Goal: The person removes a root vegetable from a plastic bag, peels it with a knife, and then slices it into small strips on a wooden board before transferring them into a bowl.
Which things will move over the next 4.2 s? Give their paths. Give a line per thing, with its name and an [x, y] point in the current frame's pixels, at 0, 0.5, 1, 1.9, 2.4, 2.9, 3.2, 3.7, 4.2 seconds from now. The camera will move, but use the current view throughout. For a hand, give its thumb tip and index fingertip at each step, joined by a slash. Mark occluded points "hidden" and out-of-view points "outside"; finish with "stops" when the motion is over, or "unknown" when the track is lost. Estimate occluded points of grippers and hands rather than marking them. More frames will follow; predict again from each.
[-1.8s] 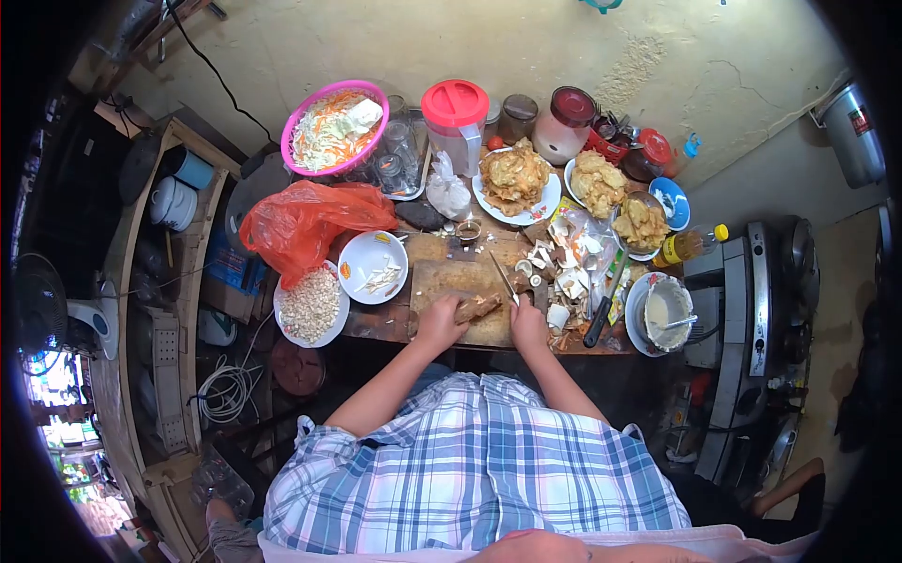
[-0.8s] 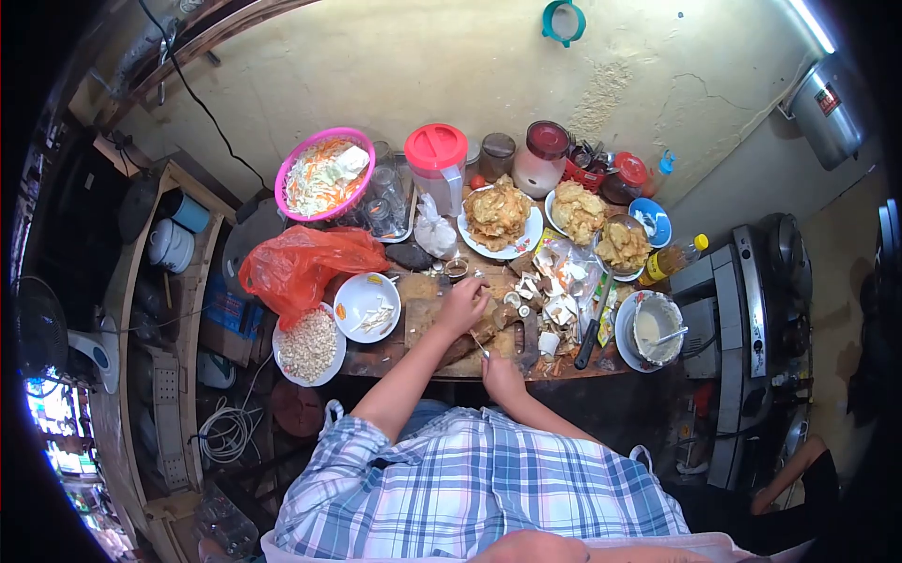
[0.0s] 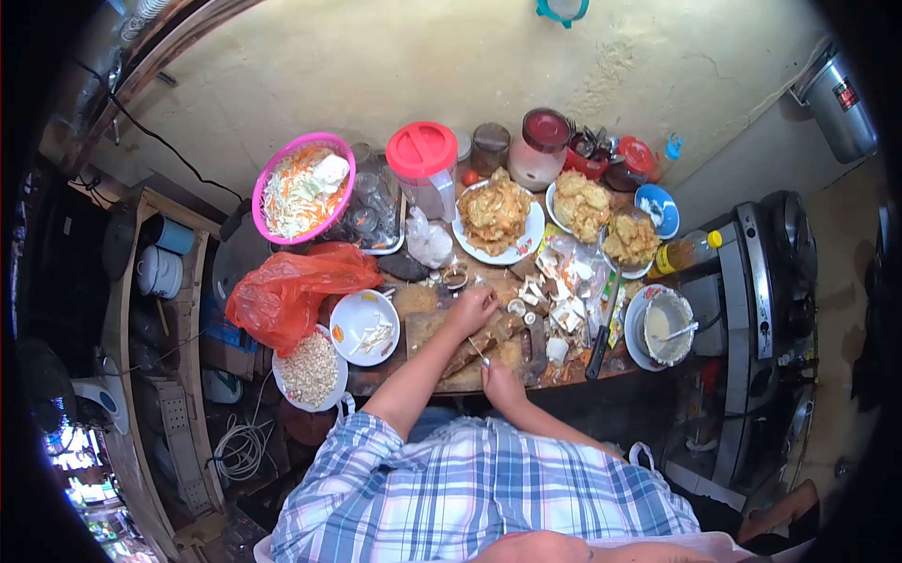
kitchen knife with steel blade: [476, 349] [475, 348] [471, 346] [488, 331] [477, 365] [479, 369] [476, 363] [469, 357] [468, 355]
cassava root: [475, 346] [475, 346] [475, 346] [472, 350] [468, 359] stops
left hand: [499, 303]/[491, 299] [498, 300]/[488, 299] [493, 300]/[483, 300] [471, 372]/[462, 347] [461, 388]/[452, 371] [489, 313]/[481, 307] [487, 309]/[477, 308] [480, 301]/[471, 302] [480, 303]/[471, 303]
right hand: [483, 366]/[492, 369] [479, 362]/[489, 361] [477, 362]/[485, 360] [498, 355]/[506, 356] [489, 385]/[500, 384] [488, 384]/[499, 383] [484, 380]/[495, 380] [477, 372]/[488, 373] [475, 373]/[484, 369]

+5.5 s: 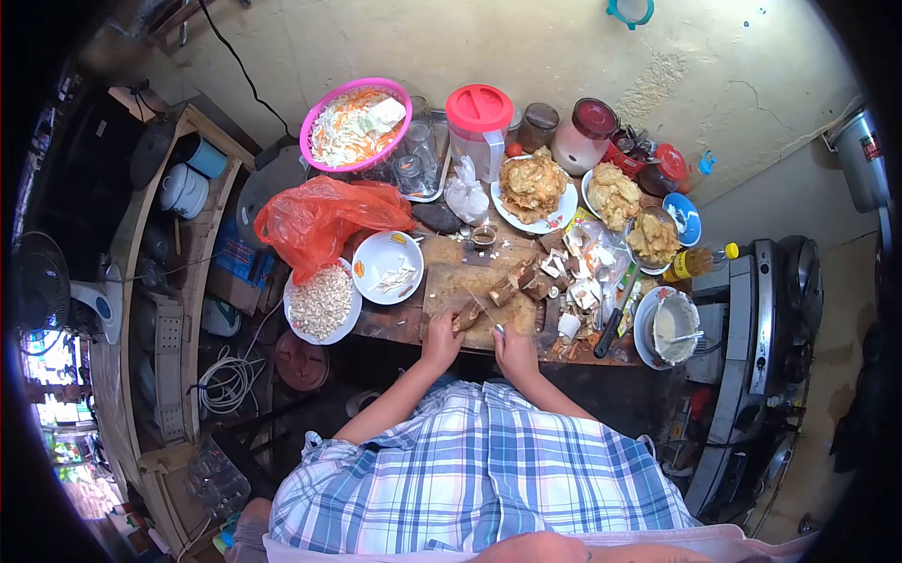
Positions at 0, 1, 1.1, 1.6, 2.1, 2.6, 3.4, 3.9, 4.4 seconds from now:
kitchen knife with steel blade: [485, 312] [471, 320] [471, 319] [465, 323] [462, 324] [457, 313] [513, 272] [500, 227] [542, 290]
cassava root: [465, 318] [457, 326] [457, 326] [457, 326] [455, 324] [443, 327] [473, 304] [468, 268] [470, 293]
short brown cassava chunk: hidden hidden hidden hidden [471, 306] [471, 306] [481, 292] [482, 255] [480, 255]
left hand: [462, 333]/[457, 313] [476, 274]/[472, 268] [477, 275]/[474, 270] [469, 271]/[470, 268] [463, 322]/[449, 307] [446, 343]/[434, 331] [484, 317]/[475, 301] [481, 274]/[475, 261] [475, 299]/[474, 285]
right hand: [494, 332]/[505, 335] [475, 339]/[488, 341] [475, 340]/[488, 342] [473, 338]/[486, 339] [476, 339]/[486, 337] [481, 335]/[487, 326] [502, 314]/[530, 282] [496, 273]/[519, 245] [524, 299]/[545, 294]

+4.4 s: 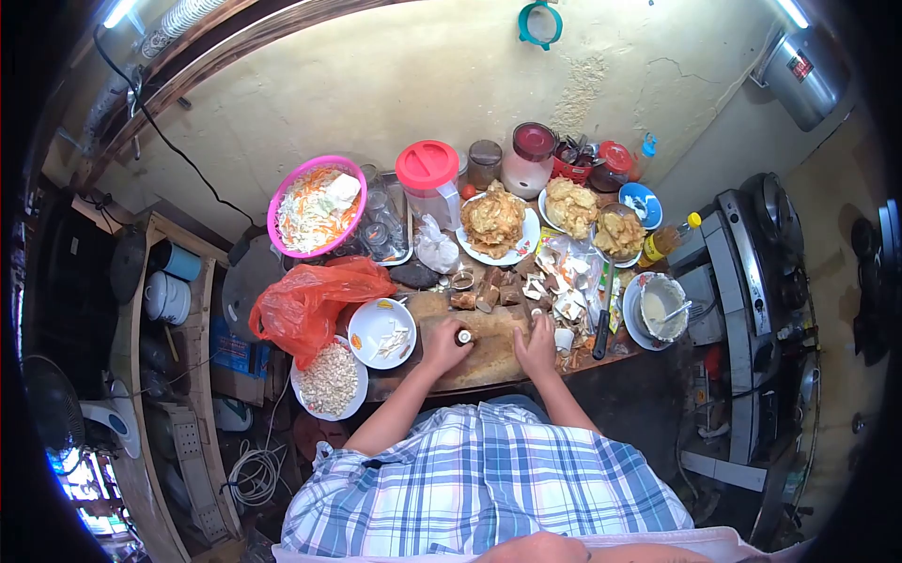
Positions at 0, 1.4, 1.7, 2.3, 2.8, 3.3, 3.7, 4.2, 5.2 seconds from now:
kitchen knife with steel blade: [528, 315] [504, 352] [503, 349] [503, 357] [513, 356] [529, 353] [541, 337] [520, 322] [583, 283]
cassava root: [464, 336] [487, 346] [488, 347] [488, 347] [482, 348] [475, 343] [491, 331] [505, 306] [551, 281]
left hand: [470, 342]/[465, 329] [490, 353]/[487, 342] [492, 352]/[485, 343] [492, 353]/[486, 341] [483, 355]/[486, 340] [472, 342]/[478, 335] [489, 331]/[494, 319] [504, 315]/[507, 291] [572, 299]/[569, 270]
right hand: [515, 329]/[532, 318] [508, 366]/[516, 370] [507, 363]/[515, 370] [506, 371]/[513, 379] [515, 374]/[523, 379] [535, 366]/[544, 372] [553, 333]/[541, 329] [540, 351]/[546, 305] [592, 323]/[601, 280]

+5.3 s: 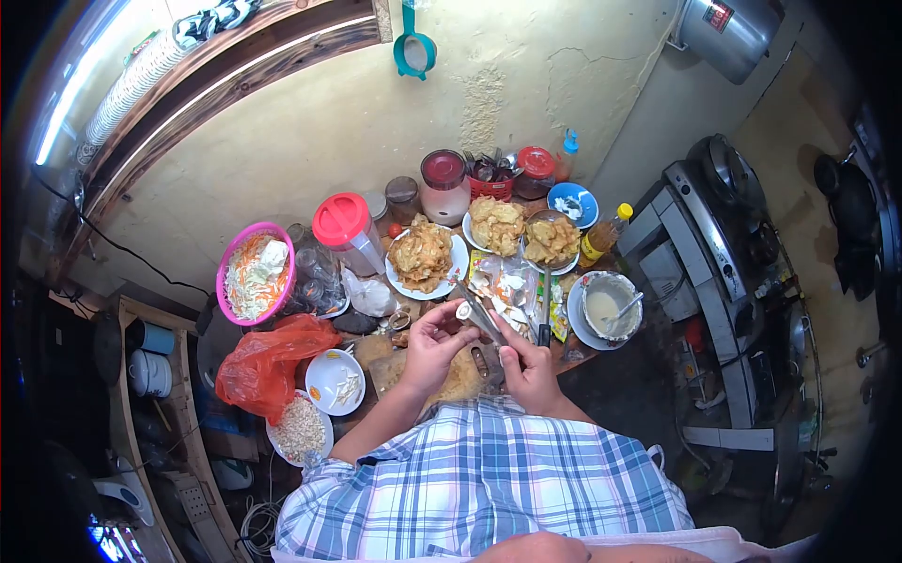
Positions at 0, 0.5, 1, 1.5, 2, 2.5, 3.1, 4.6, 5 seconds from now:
kitchen knife with steel blade: [482, 317] [489, 324] [509, 313] [519, 309] [527, 305] [525, 304] [523, 304] [462, 356] [426, 387]
cassava root: [465, 312] [466, 313] [479, 317] [485, 318] [474, 321] [474, 315] [479, 310] [415, 384] [410, 390]
left hand: [473, 330]/[466, 300] [477, 329]/[472, 302] [484, 322]/[489, 301] [490, 324]/[497, 304] [477, 330]/[491, 314] [486, 326]/[487, 310] [490, 322]/[491, 305] [421, 390]/[413, 377] [413, 399]/[407, 385]
right hand: [499, 350]/[498, 310] [504, 343]/[488, 316] [530, 331]/[514, 344] [543, 331]/[532, 352] [548, 324]/[534, 340] [547, 322]/[538, 344] [548, 321]/[531, 340] [465, 373]/[472, 367] [436, 402]/[449, 402]

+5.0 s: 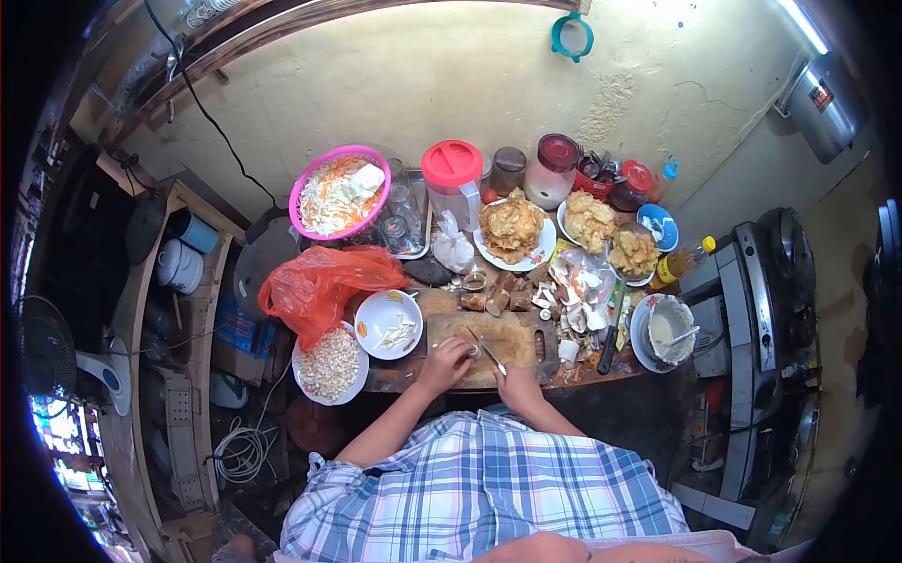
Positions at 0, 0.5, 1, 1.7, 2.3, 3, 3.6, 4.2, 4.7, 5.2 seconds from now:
white cassava strip: hidden hidden hidden hidden hidden hidden hidden hidden [478, 347] [491, 333]

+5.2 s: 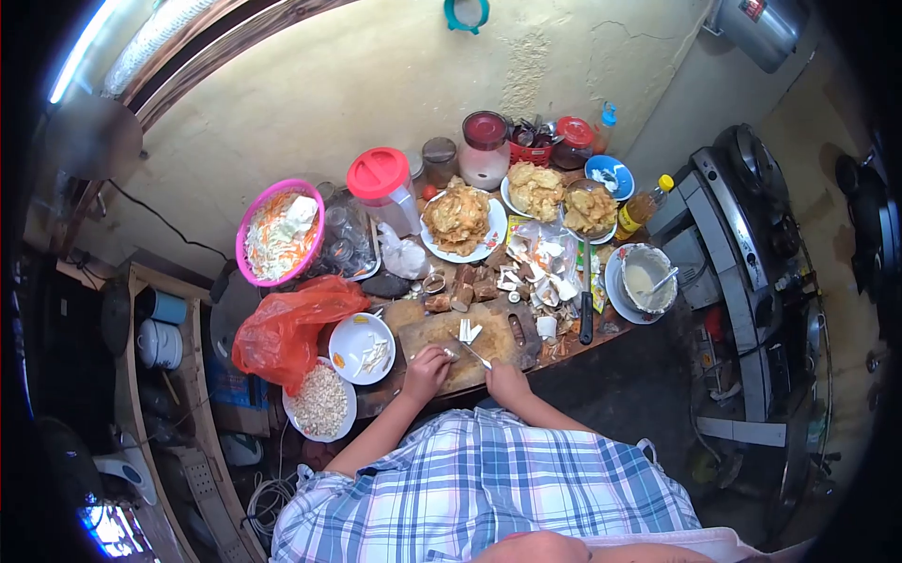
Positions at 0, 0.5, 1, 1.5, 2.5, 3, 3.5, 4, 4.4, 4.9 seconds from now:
kitchen knife with steel blade: [476, 355] [454, 356] [454, 356] [460, 359] [460, 360] [457, 358] [458, 363] [457, 363] stops
right hand: [487, 372]/[494, 371] [470, 375]/[478, 372] [465, 369]/[478, 372] [469, 369]/[481, 371] [472, 375]/[483, 370] [470, 377]/[482, 376] [467, 379]/[480, 377] [465, 376]/[476, 375] stops

